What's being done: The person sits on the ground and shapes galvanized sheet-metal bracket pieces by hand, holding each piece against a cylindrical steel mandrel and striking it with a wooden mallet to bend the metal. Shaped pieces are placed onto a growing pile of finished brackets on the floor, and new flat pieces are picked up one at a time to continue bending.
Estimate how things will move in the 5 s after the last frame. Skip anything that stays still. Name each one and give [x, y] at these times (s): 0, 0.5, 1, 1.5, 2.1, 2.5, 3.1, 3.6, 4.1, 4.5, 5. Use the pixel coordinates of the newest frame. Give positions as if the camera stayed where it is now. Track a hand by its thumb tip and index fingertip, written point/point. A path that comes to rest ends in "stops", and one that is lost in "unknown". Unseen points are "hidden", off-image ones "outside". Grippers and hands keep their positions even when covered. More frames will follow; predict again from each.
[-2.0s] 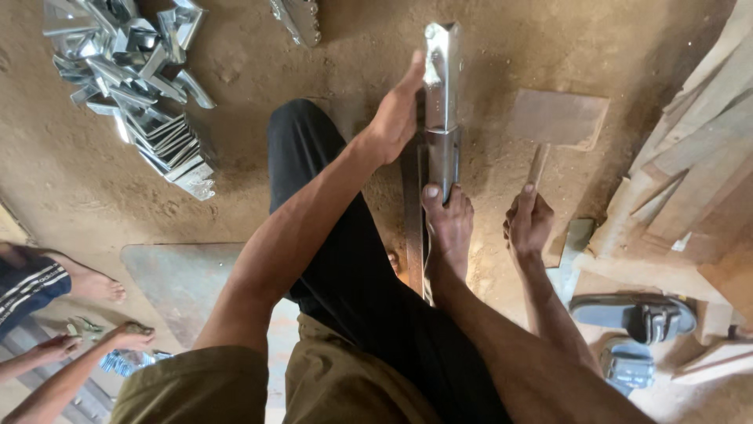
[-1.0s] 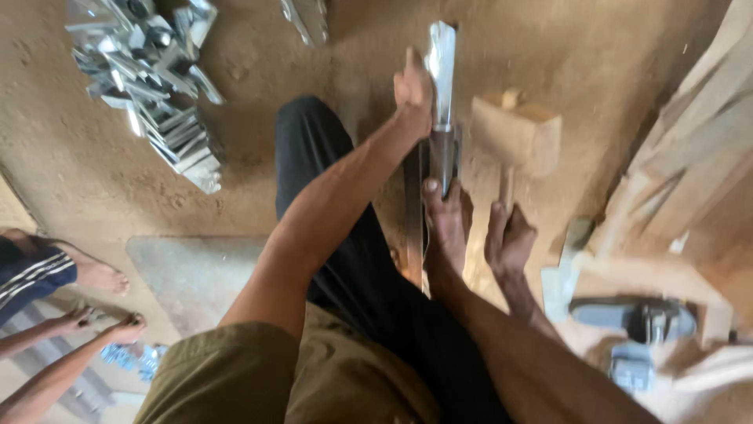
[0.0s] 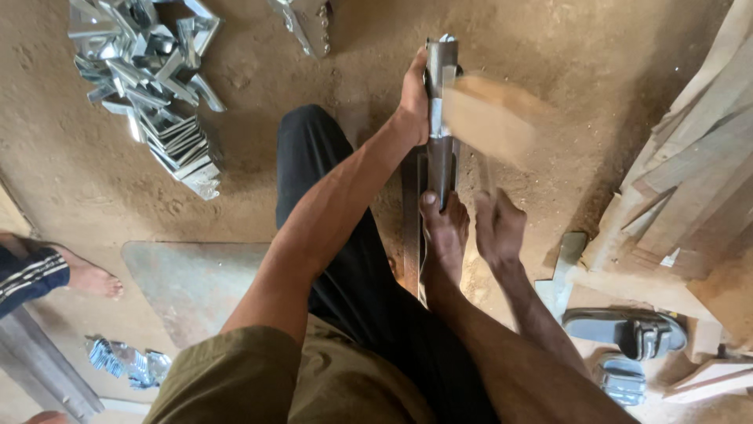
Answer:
wooden mallet: [494, 120] [529, 125] [556, 202] stops
cylindrical steel mandrel: [440, 155] [440, 155] [440, 155] [456, 172] hidden hidden hidden hidden [447, 96] [439, 101] [439, 106]
long steel rail: [411, 224] [411, 224] [411, 224] [411, 224] [406, 318] [360, 238] [362, 241] [379, 259] [413, 208] stops
galvanized sheet-metal bracket: [441, 92] [439, 76] hidden hidden hidden hidden hidden hidden hidden hidden hidden
left hand: [417, 45]/[458, 87] [417, 14]/[463, 50] [463, 78]/[404, 23] [461, 143]/[442, 117] [457, 157]/[454, 128] [487, 339]/[515, 324] [473, 348]/[515, 329] [502, 299]/[538, 272] [425, 31]/[412, 16] [431, 34]/[420, 22] [460, 41]/[436, 33]
right hand: [496, 190]/[489, 214] [512, 195]/[497, 219] [426, 191]/[443, 189] [427, 231]/[432, 203] [412, 347]/[431, 345] outside outside [453, 393]/[456, 403] [494, 333]/[506, 323] [501, 317]/[511, 313] [507, 271]/[527, 262]

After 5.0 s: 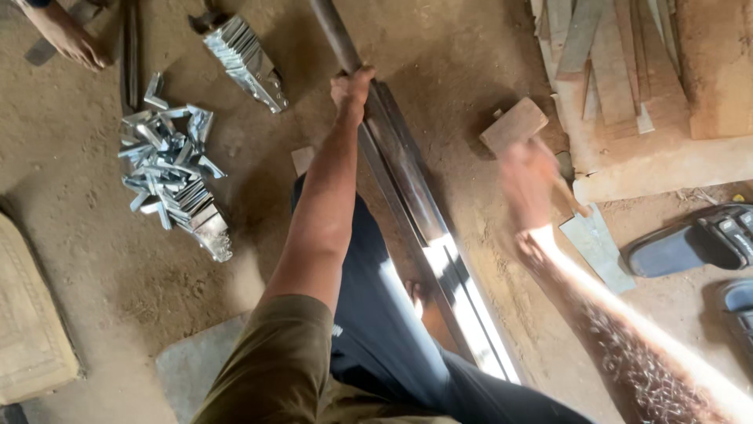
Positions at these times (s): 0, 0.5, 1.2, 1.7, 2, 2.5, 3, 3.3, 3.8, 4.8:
wooden mallet: [514, 127] [514, 127] [507, 132] [445, 75] [449, 46] outside outside outside outside [450, 39]
cylindrical steel mandrel: [359, 77] [358, 73] [348, 56] stops
galvanized sheet-metal bracket: hidden hidden hidden [330, 80] [374, 82] [374, 81] [373, 84] [368, 81] [369, 65] [372, 60]
left hand: [375, 63]/[362, 74] [388, 77]/[376, 87] [295, 70]/[223, 81] [336, 70]/[286, 49] [336, 25]/[351, 64] [304, 22]/[337, 66] [310, 25]/[360, 52] [318, 24]/[373, 38] [314, 9]/[382, 19] [324, 42]/[335, 70]
right hand: [495, 193]/[502, 167] [423, 185]/[407, 159] [497, 154]/[507, 146] [404, 99]/[405, 105] [460, 104]/[467, 118] [427, 39]/[425, 60] [418, 42]/[422, 69] [423, 42]/[424, 72] [431, 22]/[428, 56] [478, 103]/[476, 125]

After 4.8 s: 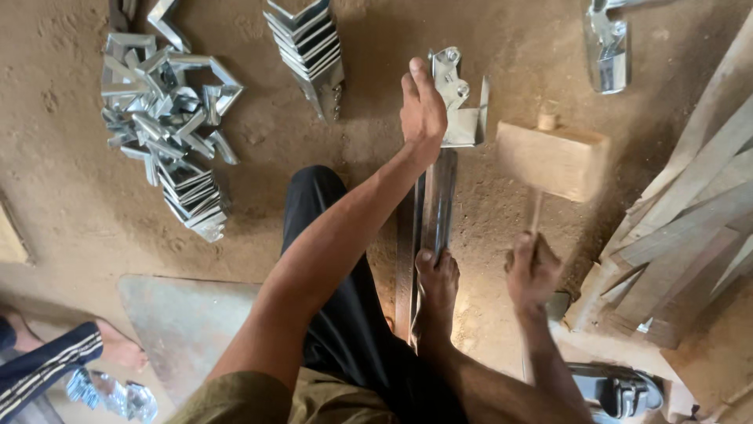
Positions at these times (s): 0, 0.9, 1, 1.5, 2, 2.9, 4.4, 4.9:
wooden mallet: [551, 160] [612, 212] [536, 133] [548, 161] [532, 176] [665, 155] [525, 158] [612, 166]
galvanized sheet-metal bracket: [456, 104] [451, 117] [450, 112] [446, 104] [450, 96] [451, 99] [531, 78] [547, 53]
left hand: [416, 64]/[409, 73] [422, 62]/[463, 90] [423, 63]/[467, 91] [415, 70]/[457, 102] [417, 58]/[453, 88] [420, 60]/[477, 92] [324, 87]/[243, 45] [335, 97]/[258, 37]
right hand: [531, 244]/[517, 256] [528, 219]/[502, 233] [525, 207]/[499, 225] [518, 211]/[500, 238] [498, 236]/[487, 247] [561, 253]/[537, 262] [499, 222]/[491, 240] [541, 222]/[529, 229]

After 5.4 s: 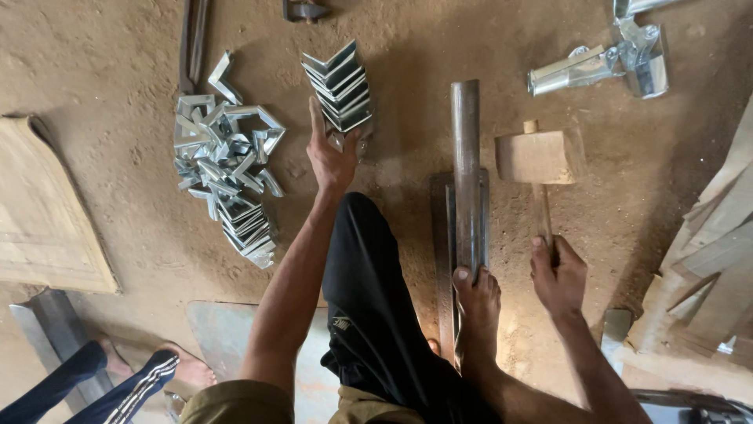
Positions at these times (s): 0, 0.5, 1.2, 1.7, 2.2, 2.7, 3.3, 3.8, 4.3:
wooden mallet: [537, 158] [560, 108] [677, 151] [511, 109] [669, 151] [598, 196] [705, 198] [724, 286] [653, 163]
galvanized sheet-metal bracket: [351, 130] [459, 162] [464, 150] [452, 150] [471, 134] [464, 75] [479, 129] [475, 138] [470, 138]
left hand: [358, 131]/[306, 96] [461, 139]/[429, 99] [422, 61]/[444, 96] [433, 56]/[487, 83] [442, 49]/[507, 79] [471, 129]/[475, 104] [430, 105]/[425, 111] [426, 98]/[457, 119] [443, 90]/[495, 116]
right hand: [537, 240]/[533, 250] [564, 194]/[566, 205] [590, 208]/[558, 214] [552, 181]/[533, 194] [550, 177]/[533, 203] [574, 257]/[555, 284] [626, 285]/[597, 298] [594, 256]/[554, 257] [583, 237]/[554, 239]

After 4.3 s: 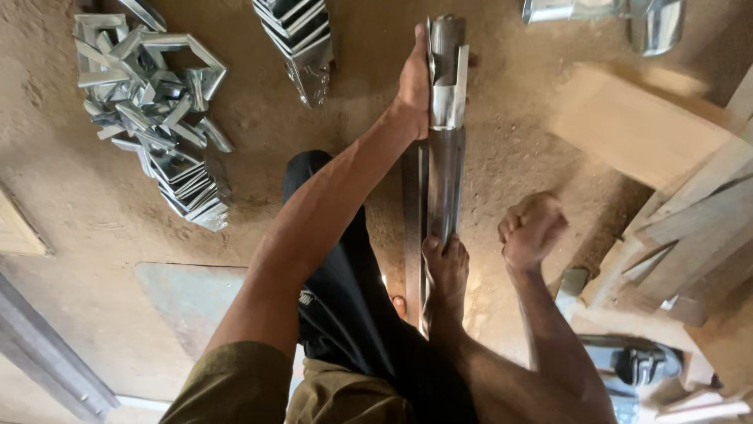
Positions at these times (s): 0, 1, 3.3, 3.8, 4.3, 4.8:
wooden mallet: [641, 130] [707, 158] [534, 172] [536, 172] [542, 173] [539, 177]
cylindrical steel mandrel: [445, 147] [445, 147] [445, 147] [445, 147] [445, 147] [439, 170]
galvanized sheet-metal bracket: [447, 85] [448, 69] outside outside stops
left hand: [420, 26]/[478, 62] [414, 37]/[445, 65] outside [367, 156]/[311, 111] [327, 151]/[288, 135] [467, 126]/[464, 114]
right hand: [558, 206]/[528, 206] [582, 258]/[602, 248] [499, 221]/[502, 241] [504, 213]/[509, 212] [502, 207]/[507, 207] [501, 212]/[508, 222]

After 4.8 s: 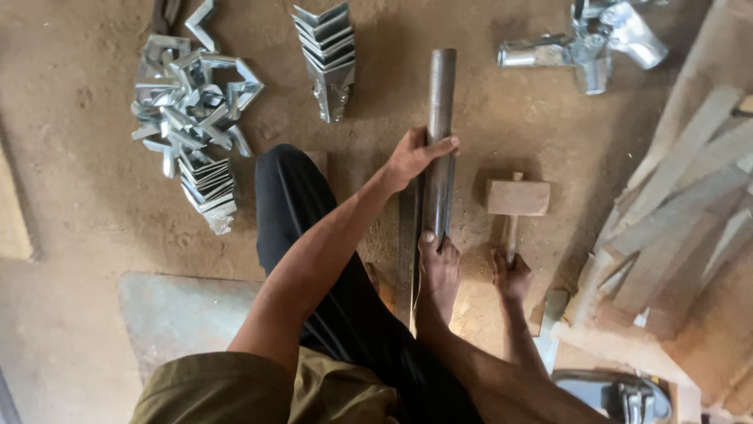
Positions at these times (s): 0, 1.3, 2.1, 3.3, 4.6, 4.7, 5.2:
wooden mallet: [518, 198] [516, 237] [596, 115] [630, 144] [547, 157] [564, 155] [603, 164]
cylindrical steel mandrel: [439, 147] [438, 129] stops
galvanized sheet-metal bracket: hidden hidden [444, 138] [439, 121] [453, 98] [454, 99] [450, 106]
left hand: [458, 142]/[455, 140] [378, 78]/[317, 56] [439, 60]/[429, 85] [419, 23]/[468, 66] [420, 55]/[413, 76] [416, 61]/[411, 79] [409, 64]/[435, 102]
right hand: [486, 228]/[493, 240] [494, 268]/[489, 274] [557, 205]/[537, 206] [516, 153]/[502, 174] [526, 220]/[513, 244] [540, 227]/[526, 246] [530, 214]/[516, 224]

